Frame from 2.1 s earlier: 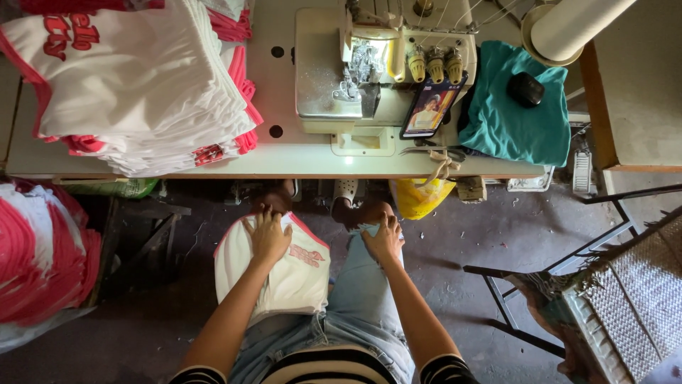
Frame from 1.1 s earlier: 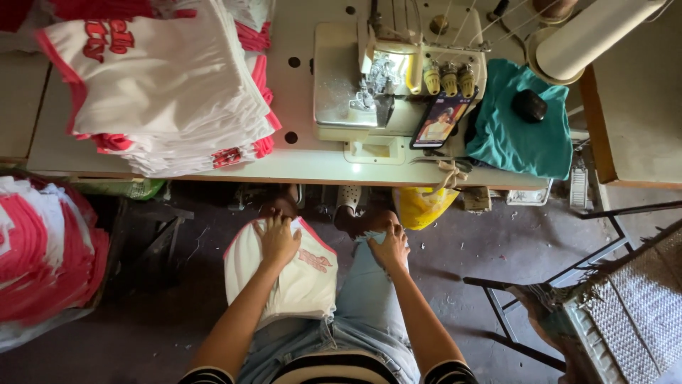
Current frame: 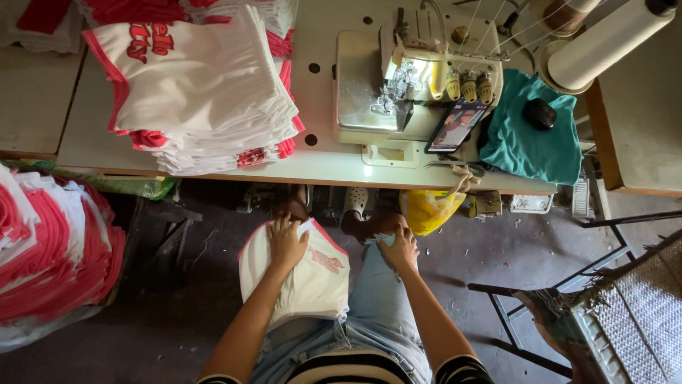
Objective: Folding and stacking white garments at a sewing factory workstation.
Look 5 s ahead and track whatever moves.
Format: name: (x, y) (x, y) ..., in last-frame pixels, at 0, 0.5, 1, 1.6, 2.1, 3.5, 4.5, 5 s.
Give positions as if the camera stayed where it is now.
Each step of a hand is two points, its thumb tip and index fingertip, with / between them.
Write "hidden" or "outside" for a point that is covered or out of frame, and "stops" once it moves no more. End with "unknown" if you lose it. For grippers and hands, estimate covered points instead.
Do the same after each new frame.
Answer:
left hand: (308, 232)/(300, 222) (308, 232)/(300, 222) (307, 232)/(299, 222) (307, 232)/(299, 223) (306, 232)/(298, 223) (302, 230)/(296, 219) outside outside
right hand: (377, 240)/(399, 223) (377, 240)/(399, 223) (376, 240)/(398, 223) (376, 240)/(398, 223) (376, 240)/(398, 224) (376, 240)/(397, 224) (384, 245)/(406, 228) (378, 250)/(392, 240)

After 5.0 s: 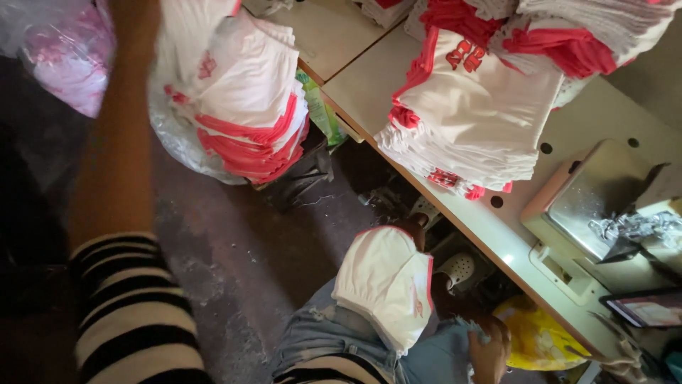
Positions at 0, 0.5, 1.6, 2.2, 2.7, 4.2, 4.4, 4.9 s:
bundle of white garments with pink trim: (190, 30) (459, 294) (505, 349) outside stops
white printed shorts with pink trim: hidden hidden (412, 286) (413, 278) (418, 281) outside outside outside
left hand: (159, 11)/outside (291, 186)/(280, 162) (449, 332)/(445, 321) (379, 292)/(386, 286) (399, 267)/(394, 252) outside outside outside
right hand: (471, 327)/(488, 330) (326, 317)/(386, 243) (437, 339)/(425, 328) (432, 312)/(434, 299) (447, 284)/(443, 274) outside outside outside

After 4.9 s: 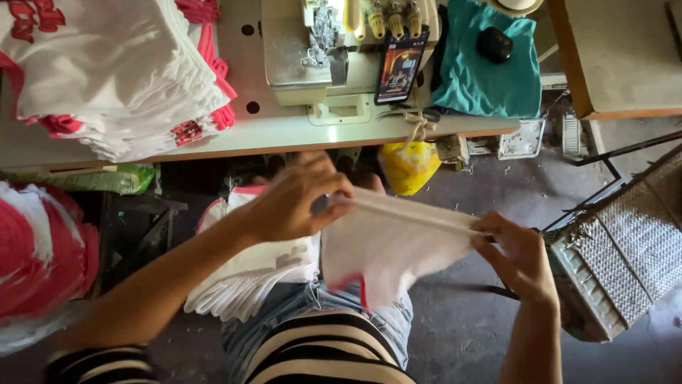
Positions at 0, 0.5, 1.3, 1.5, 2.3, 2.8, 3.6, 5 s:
white printed shorts with pink trim: (392, 243) (400, 200) (370, 235) (370, 235) (370, 235) (370, 235) (370, 235) hidden
white printed shorts with pink trim: (256, 254) (256, 254) (256, 254) (243, 232) (228, 209) (301, 264) (354, 232) (373, 235)
left hand: (348, 211)/(342, 203) (361, 233)/(356, 236) (248, 269)/(241, 264) (235, 279)/(233, 271) (202, 208)/(219, 189) (257, 260)/(292, 252) (353, 229)/(331, 229) (330, 280)/(335, 277)
right hand: (465, 240)/(461, 227) (443, 253)/(444, 251) (287, 249)/(272, 236) (246, 268)/(247, 268) (278, 199)/(274, 180) (362, 245)/(360, 226) (395, 223)/(378, 205) (407, 296)/(400, 285)

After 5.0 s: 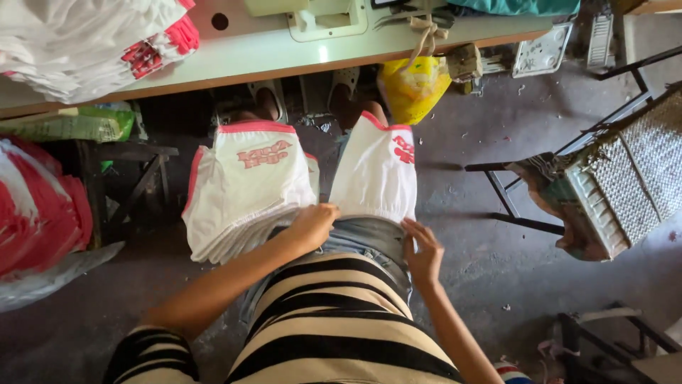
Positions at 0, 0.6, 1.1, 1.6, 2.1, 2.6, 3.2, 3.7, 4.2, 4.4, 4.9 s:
white printed shorts with pink trim: (250, 181) (247, 184) (225, 179) (302, 213) (319, 125) (346, 204) (409, 235) (417, 122) (369, 175) stops
left hand: (332, 222)/(337, 219) (240, 227)/(234, 217) (196, 191)/(182, 173) (218, 132)/(219, 141) (263, 153)/(241, 148) (356, 169)/(332, 165) (333, 194)/(326, 179) (360, 166)/(358, 166) (327, 224)/(328, 206) (264, 219)/(256, 200) (230, 212)/(228, 204)
right hand: (413, 234)/(405, 223) (258, 205)/(244, 196) (224, 169)/(219, 156) (342, 211)/(327, 206) (389, 142)/(390, 82) (416, 150)/(397, 156) (505, 212)/(498, 194) (466, 180)/(466, 183) (421, 213)/(406, 199) (372, 179)/(353, 172) (237, 201)/(240, 198)

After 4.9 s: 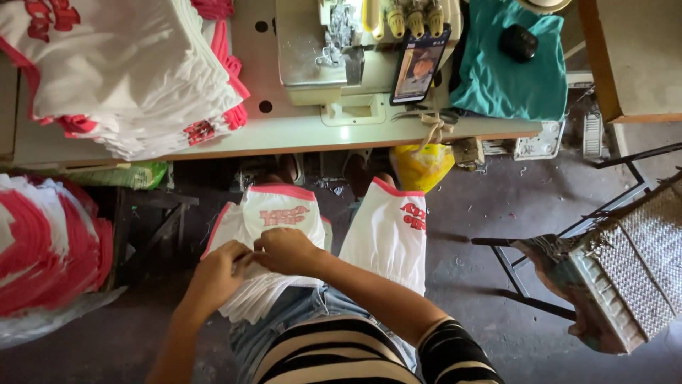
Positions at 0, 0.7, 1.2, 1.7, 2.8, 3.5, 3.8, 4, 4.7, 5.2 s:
white printed shorts with pink trim: (269, 229) (315, 230) (338, 199) (372, 205) (434, 190) (387, 211) stops
white printed shorts with pink trim: hidden hidden (268, 228) (268, 228) (268, 228) (268, 228) (268, 228) (267, 226) (256, 233) (309, 230)
left hand: (248, 267)/(248, 258) (266, 200)/(286, 190) (293, 213)/(267, 210) (357, 240)/(333, 240) (381, 213)/(386, 207) (299, 263)/(296, 252) (258, 276)/(256, 267) (260, 280)/(256, 268) (234, 239)/(222, 225) (254, 194)/(252, 197)
right hand: (257, 257)/(260, 254) (324, 238)/(318, 224) (383, 232)/(377, 196) (396, 229)/(374, 211) (497, 242)/(501, 241) (406, 254)/(388, 245) (286, 251)/(273, 241) (266, 271)/(263, 262) (259, 217)/(254, 205) (325, 234)/(324, 225)

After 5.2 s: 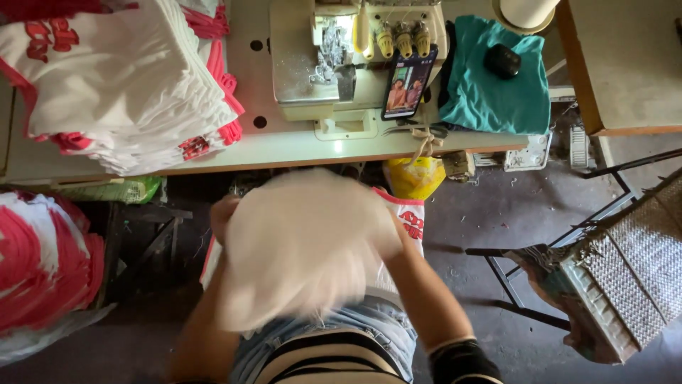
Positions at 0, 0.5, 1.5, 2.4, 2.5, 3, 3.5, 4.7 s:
white printed shorts with pink trim: (304, 245) (313, 227) (400, 266) (468, 264) (473, 298) (424, 242) (419, 336) (382, 250)
left hand: (249, 210)/(247, 212) (271, 239)/(246, 237) (327, 269)/(317, 254) (437, 288)/(437, 259) (458, 319)/(451, 275) (369, 258)/(386, 249) (343, 330)/(339, 311) (343, 293)/(343, 290)
right hand: (319, 248)/(318, 240) (370, 254)/(359, 214) (510, 288)/(491, 286) (498, 252)/(498, 253) (509, 253)/(508, 253) (502, 270)/(504, 265) (509, 355)/(505, 344) (431, 311)/(416, 295)

